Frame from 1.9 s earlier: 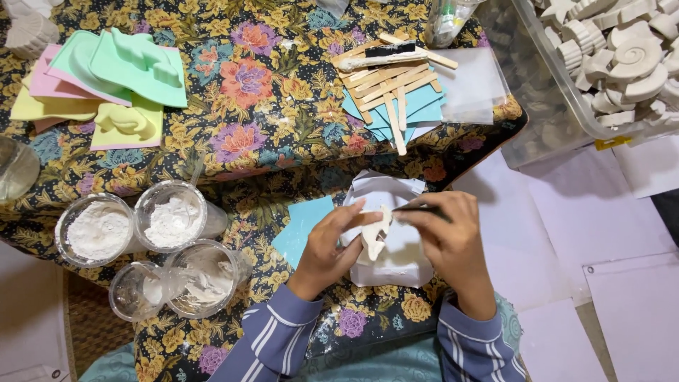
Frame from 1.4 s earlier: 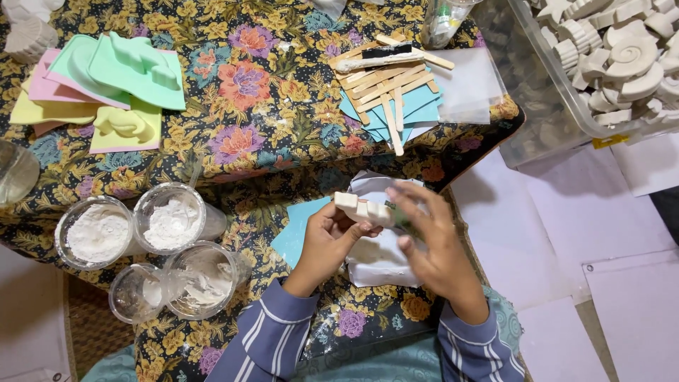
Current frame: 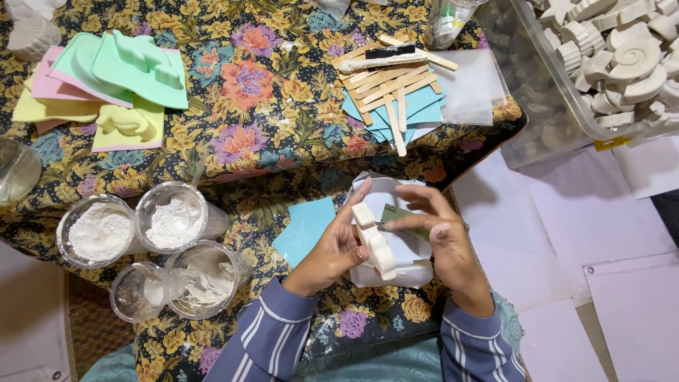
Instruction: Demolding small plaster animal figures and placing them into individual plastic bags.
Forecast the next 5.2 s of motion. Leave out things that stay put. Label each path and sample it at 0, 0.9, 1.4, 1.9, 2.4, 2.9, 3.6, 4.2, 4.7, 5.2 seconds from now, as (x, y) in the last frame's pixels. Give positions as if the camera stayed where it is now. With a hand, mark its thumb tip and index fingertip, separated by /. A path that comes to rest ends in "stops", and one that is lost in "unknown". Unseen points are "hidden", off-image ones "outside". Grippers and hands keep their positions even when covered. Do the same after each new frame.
white plaster dolphin figure: (373, 241) (375, 227) (365, 215) (380, 228) (378, 232) (401, 224) (359, 204) (353, 203) (364, 211) (365, 214)
dark green sandpaper piece: (403, 222) (410, 238) (410, 238) (410, 238) (410, 238) (410, 238) (387, 226) (397, 219) (413, 215) (393, 217)
left hand: (367, 248)/(364, 177) (371, 241)/(373, 204) (360, 220)/(357, 206) (340, 211)/(366, 217) (352, 208)/(363, 213) (343, 209)/(357, 223) (348, 209)/(352, 206) (344, 211)/(350, 201) (347, 209)/(363, 205) (357, 216)/(369, 204)
right hand: (448, 231)/(385, 226) (410, 211)/(405, 213) (397, 240)/(411, 193) (383, 243)/(388, 216) (380, 248)/(384, 223) (394, 244)/(405, 212) (386, 244)/(389, 216) (403, 234)/(408, 217) (407, 225)/(400, 212) (389, 229)/(376, 214)

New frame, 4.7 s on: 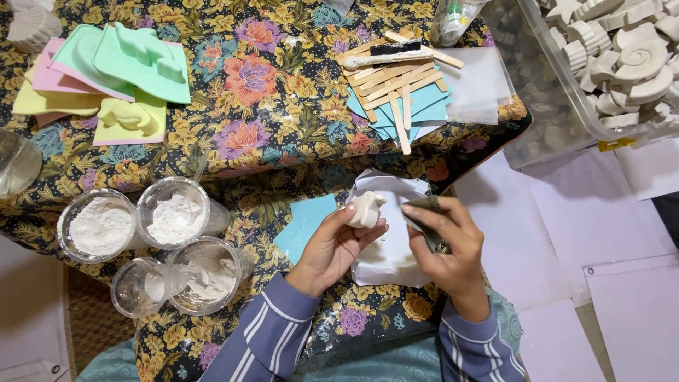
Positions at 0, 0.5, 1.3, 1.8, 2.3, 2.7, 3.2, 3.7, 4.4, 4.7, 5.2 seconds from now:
white plaster dolphin figure: (366, 210) (367, 213) (370, 218) (366, 217) (363, 211) (366, 218) (365, 215) (363, 214) (372, 225) (365, 217) (367, 218)
dark green sandpaper piece: (422, 215) (402, 217) (402, 222) (398, 224) (394, 233) (398, 233) (392, 234) (391, 236) (400, 231) (397, 235) (398, 236)
left hand: (349, 208)/(365, 204) (358, 215)/(371, 203) (360, 217)/(373, 205) (352, 212)/(375, 203) (347, 207)/(370, 197) (351, 211)/(378, 201) (350, 217)/(364, 202) (350, 216)/(364, 203) (362, 227)/(375, 215) (353, 215)/(369, 206) (357, 217)/(369, 204)
right hand: (410, 224)/(403, 212) (392, 228)/(379, 214) (398, 227)/(382, 215) (395, 223)/(377, 220) (383, 227)/(380, 236) (386, 227)/(391, 239) (395, 224)/(389, 216) (395, 229)/(386, 222) (398, 228)/(388, 218) (393, 229)/(383, 219) (392, 232)/(382, 223)

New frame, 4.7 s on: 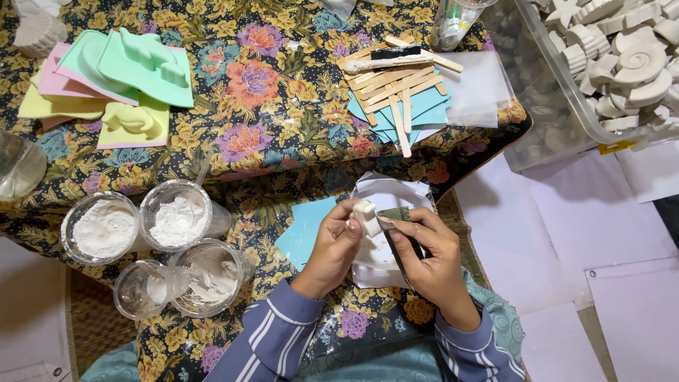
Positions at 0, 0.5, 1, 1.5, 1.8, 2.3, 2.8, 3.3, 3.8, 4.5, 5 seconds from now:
dark green sandpaper piece: (398, 231) (398, 232) (409, 214) (401, 215) (394, 216) (395, 218) (388, 228) (396, 223) (392, 234) (413, 209) (402, 213)
left hand: (354, 215)/(371, 206) (358, 217)/(370, 204) (339, 204)/(367, 203) (338, 208)/(379, 252) (349, 214)/(394, 227) (349, 217)/(386, 207) (347, 221)/(380, 205) (346, 220)/(394, 225) (347, 224)/(383, 205) (336, 199)/(362, 267) (349, 211)/(369, 264)
right hand: (394, 229)/(384, 219) (393, 232)/(383, 223) (404, 221)/(390, 209) (391, 220)/(379, 208) (381, 221)/(374, 209) (384, 220)/(375, 211) (376, 229)/(370, 223) (382, 222)/(374, 212) (380, 232)/(371, 227) (404, 210)/(395, 202) (390, 213)/(380, 204)

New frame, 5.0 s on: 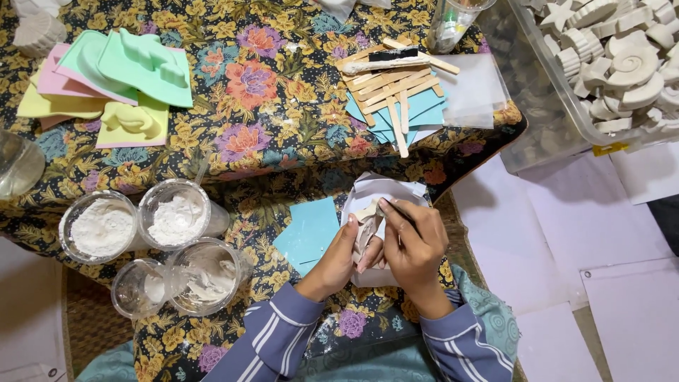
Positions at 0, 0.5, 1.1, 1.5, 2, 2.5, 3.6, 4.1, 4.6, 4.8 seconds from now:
white plaster dolphin figure: (366, 225) (359, 217) (362, 205) (364, 216) (382, 227) (407, 213) (361, 216) (360, 219) (356, 217) (361, 223)
dark green sandpaper piece: (399, 212) (394, 214) (397, 224) (399, 231) (402, 242) (402, 242) (392, 223) (407, 203) (394, 215) (390, 216)
left hand: (347, 211)/(367, 264) (334, 202)/(379, 235) (341, 210)/(376, 202) (345, 206)/(384, 198) (389, 249)/(380, 202) (340, 199)/(353, 191) (355, 210)/(367, 201) (356, 214)/(361, 201) (351, 212)/(355, 202) (358, 217)/(364, 204)
right hand: (388, 213)/(378, 204) (380, 215)/(375, 211) (354, 267)/(343, 209) (363, 253)/(360, 196) (384, 238)/(383, 205) (419, 214)/(429, 186) (380, 234)/(402, 214) (419, 223)/(410, 196) (394, 223)/(403, 204) (389, 224)/(399, 206)

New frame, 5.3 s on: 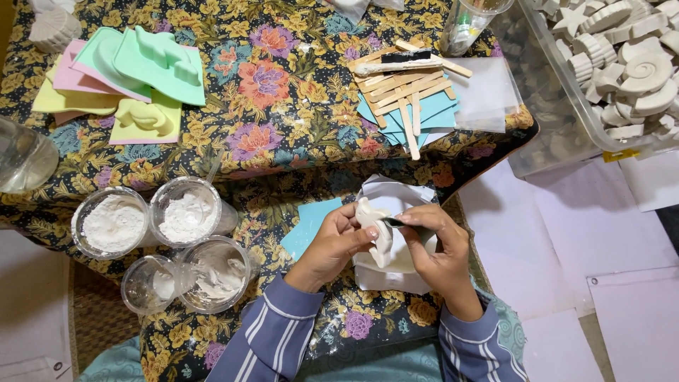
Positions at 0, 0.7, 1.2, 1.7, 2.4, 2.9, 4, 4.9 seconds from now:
white plaster dolphin figure: (375, 230) (365, 218) (364, 217) (362, 219) (358, 218) (356, 210) (360, 215) (363, 214)
dark green sandpaper piece: (400, 223) (389, 231) (389, 243) (391, 239) (385, 255) (412, 227) (408, 207) (419, 211)
left hand: (375, 230)/(377, 215) (367, 218)/(366, 205) (365, 218)/(364, 204) (359, 218)/(360, 203) (350, 217)/(359, 202) (350, 214)/(337, 206) (362, 219)/(342, 206) (363, 218)/(344, 210)
right hand: (399, 225)/(403, 222) (397, 227)/(391, 227) (394, 234)/(386, 242) (399, 229)/(389, 238) (399, 265)/(388, 256) (410, 232)/(412, 227) (417, 214)/(399, 208) (426, 212)/(410, 207)

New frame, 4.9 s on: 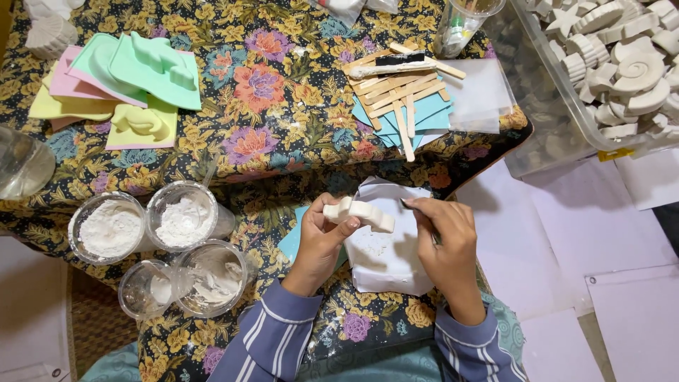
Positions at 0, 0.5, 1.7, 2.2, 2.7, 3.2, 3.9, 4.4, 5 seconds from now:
white plaster dolphin figure: (360, 214) (357, 216) (380, 238) (382, 238) (383, 243) (380, 239) stops
dark green sandpaper piece: (414, 209) (408, 222) (419, 219) (412, 223) (412, 231) (411, 233) (410, 233) (438, 220) (409, 235)
left hand: (360, 218)/(341, 211) (361, 223)/(335, 215) (372, 232)/(382, 212) (375, 233)/(384, 213) (378, 239)/(388, 218) (377, 236)/(385, 215) (378, 236)/(386, 214) (370, 234)/(380, 213) (367, 230)/(380, 214)
right hand: (422, 211)/(406, 206) (413, 220)/(390, 221) (411, 220)/(416, 214) (413, 220)/(408, 219) (413, 224)/(406, 225) (418, 225)/(407, 228) (418, 223)/(407, 228) (430, 218)/(427, 213) (409, 229)/(401, 232)

